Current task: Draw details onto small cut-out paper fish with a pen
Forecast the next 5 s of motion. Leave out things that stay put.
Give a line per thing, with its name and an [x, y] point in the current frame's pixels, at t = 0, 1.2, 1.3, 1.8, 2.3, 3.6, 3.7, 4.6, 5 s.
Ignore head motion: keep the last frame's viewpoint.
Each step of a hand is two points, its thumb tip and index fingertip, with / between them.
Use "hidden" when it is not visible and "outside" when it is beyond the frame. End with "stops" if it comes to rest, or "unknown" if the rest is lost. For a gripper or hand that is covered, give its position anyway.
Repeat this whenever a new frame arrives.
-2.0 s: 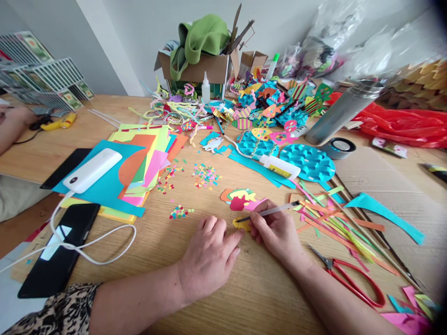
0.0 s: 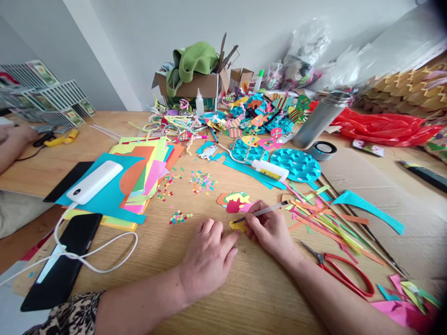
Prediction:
pen with translucent barrel: [262, 212] [260, 213] [260, 213] [275, 213] [286, 216] [243, 239] [245, 246] [270, 227] [255, 199]
small yellow paper fish: [239, 227] [238, 226] [238, 226] [241, 225] [240, 225] [230, 226] [231, 230] [259, 215] [244, 194]
stack of colourful paper fish: [233, 202] [233, 202] [233, 202] [233, 202] [233, 202] [233, 202] [233, 202] [228, 216] [229, 219]
left hand: [234, 248]/[239, 236] [234, 249]/[239, 236] [234, 249]/[239, 236] [234, 250]/[240, 236] [235, 249]/[240, 234] [213, 213]/[226, 198] [218, 214]/[230, 201] [230, 237]/[233, 225] [232, 243]/[234, 232]
right hand: [244, 212]/[249, 219] [243, 213]/[248, 220] [244, 213]/[249, 220] [256, 209]/[259, 217] [267, 205]/[260, 203] [244, 242]/[230, 243] [245, 245]/[233, 249] [273, 228]/[259, 224] [256, 202]/[242, 198]

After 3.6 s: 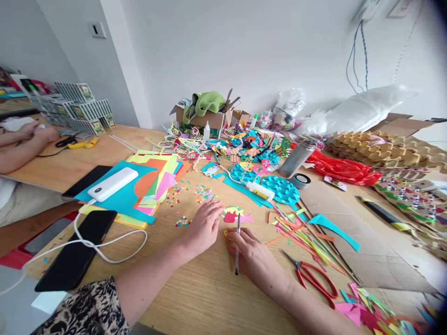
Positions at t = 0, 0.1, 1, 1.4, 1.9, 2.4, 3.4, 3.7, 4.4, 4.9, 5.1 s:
pen with translucent barrel: [237, 244] [239, 249] [260, 237] [248, 213] [248, 225] [248, 227] [253, 228] [265, 221] [259, 207] [253, 211] [251, 212]
small yellow paper fish: [227, 234] [228, 237] [251, 227] [240, 208] stops
pink paper fish: [245, 219] [245, 219] [239, 222] [236, 221] [232, 220] [233, 222] [235, 219] [236, 218] [234, 217] stops
stack of colourful paper fish: [231, 214] [231, 214] [226, 224] [227, 228] [229, 233] [242, 264] [238, 265] stops
left hand: [214, 220]/[226, 209] [219, 222]/[229, 211] [227, 241]/[230, 233] [229, 246]/[230, 239] [236, 260]/[239, 247] [239, 270]/[246, 261] [242, 249]/[240, 228] [241, 249]/[239, 229] stops
right hand: [239, 246]/[227, 247] [240, 249]/[229, 251] [262, 238]/[250, 235] [249, 216]/[238, 211] [246, 223]/[237, 223] [247, 225]/[240, 227] [247, 226]/[241, 225] [257, 215]/[250, 214] [249, 200]/[244, 206] [238, 209]/[241, 215] [236, 210]/[239, 216]

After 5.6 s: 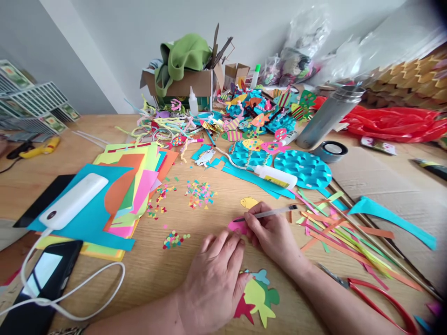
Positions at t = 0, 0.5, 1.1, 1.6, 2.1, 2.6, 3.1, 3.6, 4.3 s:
left hand: [251, 274]/[246, 244] [249, 273]/[246, 245] [251, 273]/[247, 246] [250, 273]/[246, 245] [249, 271]/[245, 243] [247, 269]/[243, 241] [245, 267]/[241, 242] [244, 266]/[240, 246] [243, 266]/[238, 254]

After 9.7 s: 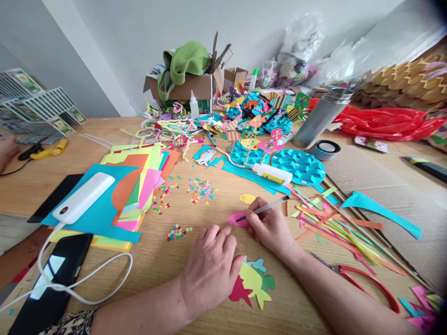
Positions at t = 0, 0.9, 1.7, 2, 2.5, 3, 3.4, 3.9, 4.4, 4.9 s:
pen with translucent barrel: [263, 208] [263, 210] [278, 215] [274, 216] [274, 214] [264, 205] stops
left hand: [241, 256]/[235, 250] [241, 256]/[235, 250] [240, 256]/[236, 250] [239, 253]/[237, 242] [238, 248]/[241, 227] stops
right hand: [244, 212]/[250, 218] [244, 212]/[250, 219] [255, 208]/[255, 214] [253, 211]/[255, 217] [250, 210]/[253, 214] [241, 204]/[248, 210] stops

